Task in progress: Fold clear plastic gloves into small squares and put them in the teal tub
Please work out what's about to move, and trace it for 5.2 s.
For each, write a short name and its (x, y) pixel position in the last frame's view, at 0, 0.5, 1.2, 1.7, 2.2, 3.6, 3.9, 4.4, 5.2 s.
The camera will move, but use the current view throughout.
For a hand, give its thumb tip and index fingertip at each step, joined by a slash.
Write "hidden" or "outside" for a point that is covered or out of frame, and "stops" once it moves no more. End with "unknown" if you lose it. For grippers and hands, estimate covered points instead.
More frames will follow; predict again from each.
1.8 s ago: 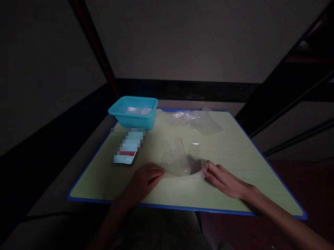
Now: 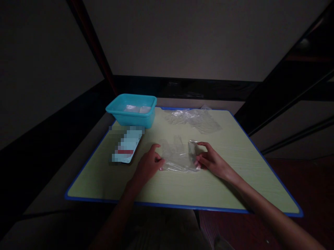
left hand: (162, 161)/(162, 148) (164, 160)/(164, 148) (164, 158)/(167, 148) (164, 158)/(169, 147) (159, 163)/(161, 150) (172, 169)/(177, 156) (179, 168)/(178, 155) (180, 169)/(179, 154) (161, 178)/(165, 167)
right hand: (196, 158)/(197, 147) (193, 152)/(194, 138) (194, 152)/(193, 140) (197, 153)/(189, 148) (194, 155)/(187, 151) (177, 176)/(176, 159) (178, 176)/(180, 160) (188, 179)/(192, 158) (202, 191)/(196, 174)

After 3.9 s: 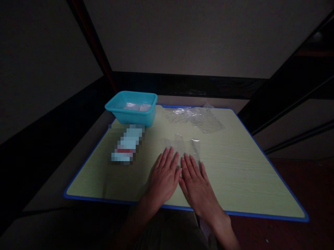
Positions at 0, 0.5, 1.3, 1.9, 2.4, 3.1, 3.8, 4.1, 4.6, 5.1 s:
clear plastic glove: (181, 151) (182, 153) (181, 158) (181, 162) (177, 164) (176, 165) (176, 163) (174, 162) stops
left hand: (179, 168)/(179, 154) (180, 169)/(179, 154) (160, 178)/(165, 167) (158, 163)/(159, 154) (162, 159)/(161, 145) (169, 164)/(163, 148) (169, 161)/(163, 146) (170, 164)/(165, 149) (171, 165)/(164, 148) (158, 166)/(158, 149)
right hand: (178, 177)/(180, 160) (188, 180)/(193, 158) (203, 192)/(197, 175) (178, 212)/(175, 190) (148, 218)/(152, 183) (190, 171)/(187, 153) (181, 165)/(180, 144) (173, 180)/(172, 152) (179, 182)/(177, 151) (189, 184)/(183, 151)

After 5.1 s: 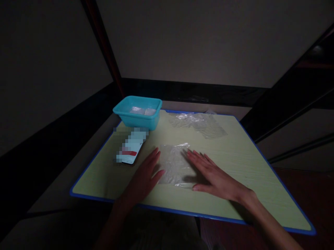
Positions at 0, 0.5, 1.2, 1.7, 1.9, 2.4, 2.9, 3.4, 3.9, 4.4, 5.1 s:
clear plastic glove: (175, 165) (177, 167) (177, 166) (177, 167) (177, 167) (177, 164) (172, 156) (166, 139) (168, 121) (174, 125) (178, 160)
left hand: (160, 168)/(161, 152) (158, 177)/(157, 178) (158, 177)/(157, 176) (159, 177)/(157, 175) (159, 177)/(157, 175) (160, 174)/(158, 172) (153, 162)/(154, 164) (151, 139)/(151, 139) (153, 124)/(153, 125) (159, 141)/(159, 141) (160, 170)/(163, 174)
right hand: (191, 188)/(186, 155) (170, 146)/(162, 148) (165, 148)/(163, 146) (166, 150)/(164, 148) (163, 150)/(163, 148) (161, 145)/(161, 143) (167, 137)/(168, 134) (173, 120)/(176, 118) (179, 111)/(183, 109) (189, 131)/(191, 127) (201, 181)/(194, 182)

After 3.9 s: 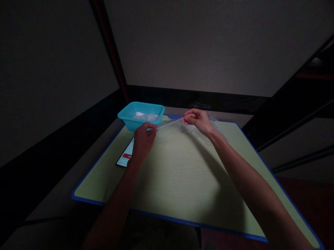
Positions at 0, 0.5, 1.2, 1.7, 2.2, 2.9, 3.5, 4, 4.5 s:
clear plastic glove: (170, 127) (176, 131) (179, 167) (176, 171) (170, 175) (172, 172) (172, 173) (172, 179) (173, 178)
left hand: (156, 129)/(156, 130) (161, 147)/(161, 147) (161, 176)/(163, 180) (151, 166)/(155, 168) (149, 164)/(155, 158) (168, 186)/(160, 162) (169, 194)/(160, 165) (151, 162)/(157, 155) (152, 161)/(155, 157)
right hand: (181, 118)/(185, 116) (191, 137)/(193, 133) (202, 189)/(195, 190) (178, 203)/(175, 208) (175, 191)/(173, 190) (186, 181)/(185, 160) (187, 188)/(179, 174) (162, 163)/(156, 153) (160, 165)/(152, 158)

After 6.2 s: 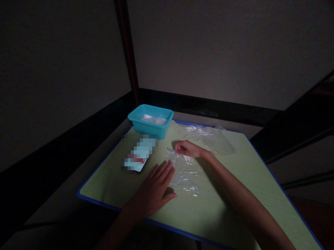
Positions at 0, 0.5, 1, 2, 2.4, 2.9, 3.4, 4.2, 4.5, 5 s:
clear plastic glove: (182, 173) (181, 171) (180, 171) (180, 171) (181, 170) (180, 172) (178, 178) stops
left hand: (174, 195)/(176, 171) (173, 197)/(176, 174) (168, 151)/(172, 144) (166, 152)/(171, 144) (161, 175)/(167, 167) (162, 176)/(165, 166) (162, 175)/(166, 167) (159, 185)/(163, 179) (159, 185)/(164, 179) (158, 180)/(165, 171)
right hand: (176, 152)/(176, 154) (191, 182)/(187, 170) (180, 155)/(177, 148) (173, 154)/(175, 153) (172, 151)/(175, 152) (174, 154)/(175, 156) (171, 168)/(172, 172) (171, 180)/(167, 178) (172, 181)/(167, 179) (187, 183)/(183, 179)

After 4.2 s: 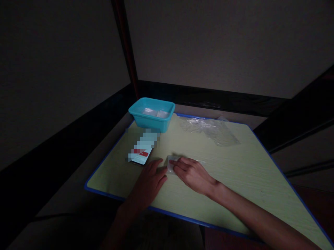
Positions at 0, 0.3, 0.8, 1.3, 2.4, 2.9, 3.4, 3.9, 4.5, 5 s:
left hand: (163, 176)/(167, 171) (163, 177)/(168, 171) (162, 172)/(168, 163) (179, 180)/(179, 161) (178, 180)/(184, 165) (178, 180)/(183, 165) (174, 175)/(178, 157) (169, 157)/(171, 155) (168, 159)/(174, 153) (175, 146)/(171, 134)
right hand: (175, 172)/(171, 170) (176, 173)/(171, 171) (191, 173)/(187, 170) (185, 205)/(181, 173) (178, 183)/(183, 161) (191, 185)/(195, 160) (192, 193)/(192, 165) (178, 209)/(174, 183) (183, 163)/(176, 157) (177, 162)/(176, 159)

